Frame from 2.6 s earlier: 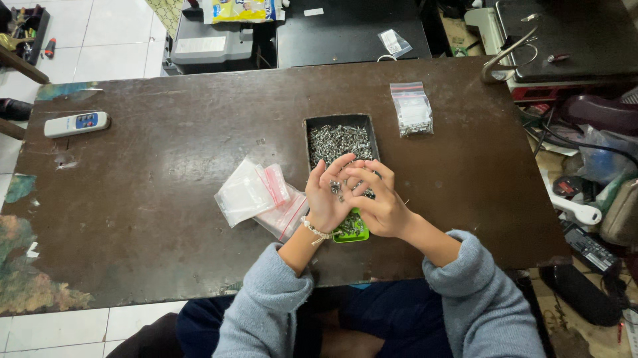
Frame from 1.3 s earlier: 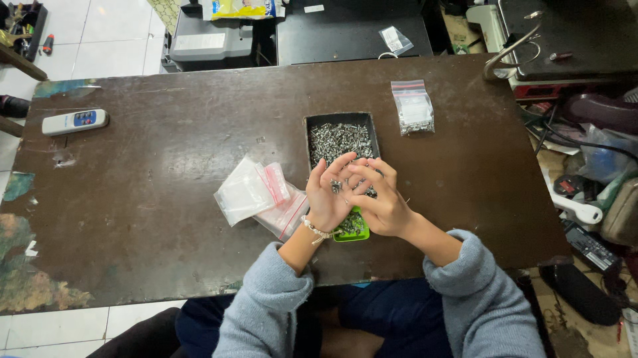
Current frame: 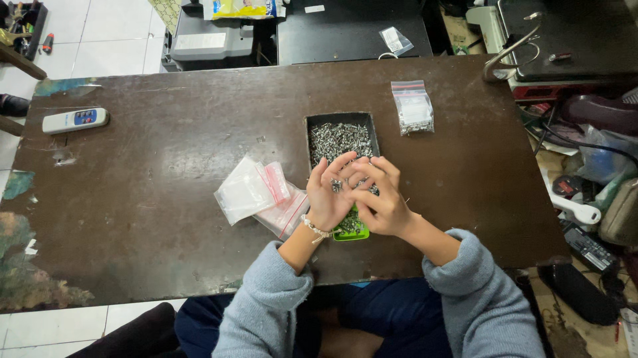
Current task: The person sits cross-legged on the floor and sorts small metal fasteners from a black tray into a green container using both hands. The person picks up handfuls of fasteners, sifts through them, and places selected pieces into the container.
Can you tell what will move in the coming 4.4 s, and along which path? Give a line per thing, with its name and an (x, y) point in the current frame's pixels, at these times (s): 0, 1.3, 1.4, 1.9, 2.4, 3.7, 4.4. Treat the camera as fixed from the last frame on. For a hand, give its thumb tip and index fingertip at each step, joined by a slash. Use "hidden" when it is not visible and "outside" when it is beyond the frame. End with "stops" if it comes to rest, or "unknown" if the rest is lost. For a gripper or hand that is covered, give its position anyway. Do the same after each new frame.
right hand: (357, 200)/(351, 196) (358, 198)/(346, 195) (357, 198)/(345, 196) (360, 203)/(352, 202) (358, 196)/(344, 188) (357, 200)/(344, 192) (359, 212)/(356, 212)

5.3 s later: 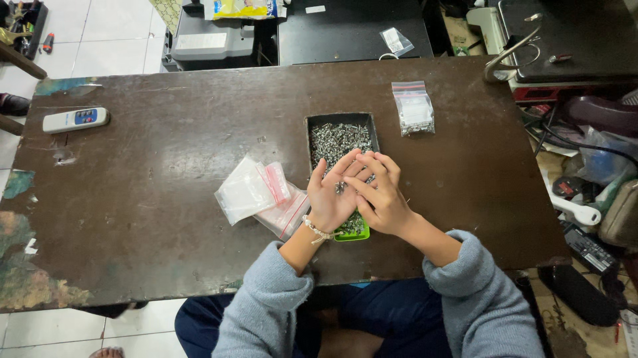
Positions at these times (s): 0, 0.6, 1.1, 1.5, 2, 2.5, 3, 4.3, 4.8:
right hand: (357, 195)/(346, 180) (359, 206)/(351, 209) (359, 201)/(347, 198) (366, 195)/(350, 186) (359, 196)/(352, 192) (359, 197)/(350, 193) (354, 208)/(355, 205) (360, 214)/(348, 207) (360, 216)/(349, 200)

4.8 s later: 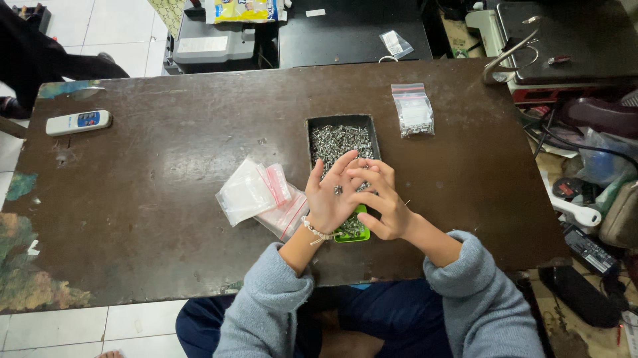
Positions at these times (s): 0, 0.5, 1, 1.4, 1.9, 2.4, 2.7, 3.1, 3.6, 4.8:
handful of small metal fasteners: (338, 191) (339, 191) (338, 191) (337, 191) (338, 191) (338, 191) (339, 192) (345, 199) stops

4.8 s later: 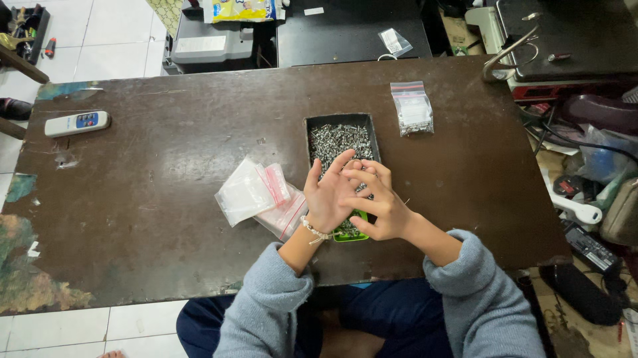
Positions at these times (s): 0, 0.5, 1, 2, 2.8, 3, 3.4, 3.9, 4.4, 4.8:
left hand: (317, 160)/(353, 152) (317, 161)/(352, 152) (317, 160)/(352, 152) (319, 160)/(354, 152) (316, 160)/(350, 151) (317, 160)/(352, 151) (317, 159)/(353, 150) (334, 157)/(346, 159) (294, 163)/(279, 164) (295, 161)/(283, 172)
right hand: (349, 219)/(342, 202) (350, 209)/(341, 196) (348, 206)/(344, 202) (349, 207)/(349, 201) (349, 214)/(351, 208) (352, 209)/(344, 195) (352, 207)/(350, 203) (361, 188)/(354, 185) (378, 186)/(372, 184) (372, 169)/(367, 170)

